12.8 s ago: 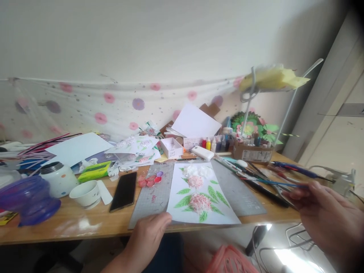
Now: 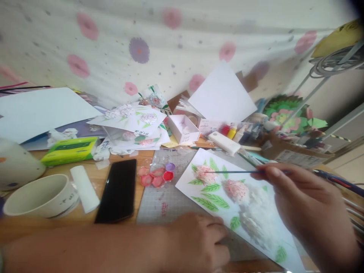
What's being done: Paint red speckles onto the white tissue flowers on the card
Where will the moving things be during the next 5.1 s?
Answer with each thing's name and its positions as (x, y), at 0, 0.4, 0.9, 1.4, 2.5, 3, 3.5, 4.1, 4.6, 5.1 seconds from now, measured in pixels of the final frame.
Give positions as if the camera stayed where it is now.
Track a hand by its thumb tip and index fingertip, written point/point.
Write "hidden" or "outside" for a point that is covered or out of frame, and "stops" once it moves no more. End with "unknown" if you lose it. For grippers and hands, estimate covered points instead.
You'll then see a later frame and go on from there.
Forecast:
thin blue paintbrush: (242, 171) (182, 168) (196, 165) (185, 175) (286, 203) (279, 203) (279, 203) (276, 203) (276, 201) (274, 203)
left hand: (229, 272)/(216, 253) (226, 272)/(225, 262) (225, 256)/(227, 251) (224, 272)/(225, 262) (232, 256)/(227, 253) (234, 261)/(235, 240) (225, 252)/(225, 247) (225, 256)/(226, 247) (234, 266)/(235, 241) unknown
right hand: (261, 167)/(256, 172) (182, 165)/(184, 170) (207, 152)/(208, 163) (189, 168)/(192, 173) (310, 203)/(304, 203) (297, 203)/(291, 204) (297, 202)/(289, 202) (292, 202)/(286, 204) (293, 202)/(287, 202) (291, 204)/(284, 205)

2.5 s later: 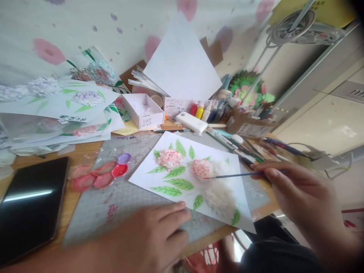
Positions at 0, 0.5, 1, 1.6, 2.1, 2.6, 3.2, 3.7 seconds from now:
thin blue paintbrush: (242, 175) (236, 176) (236, 176) (234, 177) (234, 175) (232, 178) (233, 178) (235, 181)
left hand: (189, 249)/(187, 242) (194, 248)/(197, 224) (185, 243)/(186, 235) (186, 245)/(188, 234) (194, 253)/(197, 225) unknown
right hand: (260, 171)/(256, 172) (250, 173)/(246, 176) (251, 172)/(245, 173) (246, 174)/(242, 176) (248, 173)/(243, 174) (246, 176)/(241, 177) (246, 175)/(241, 178) (252, 177)/(247, 181)

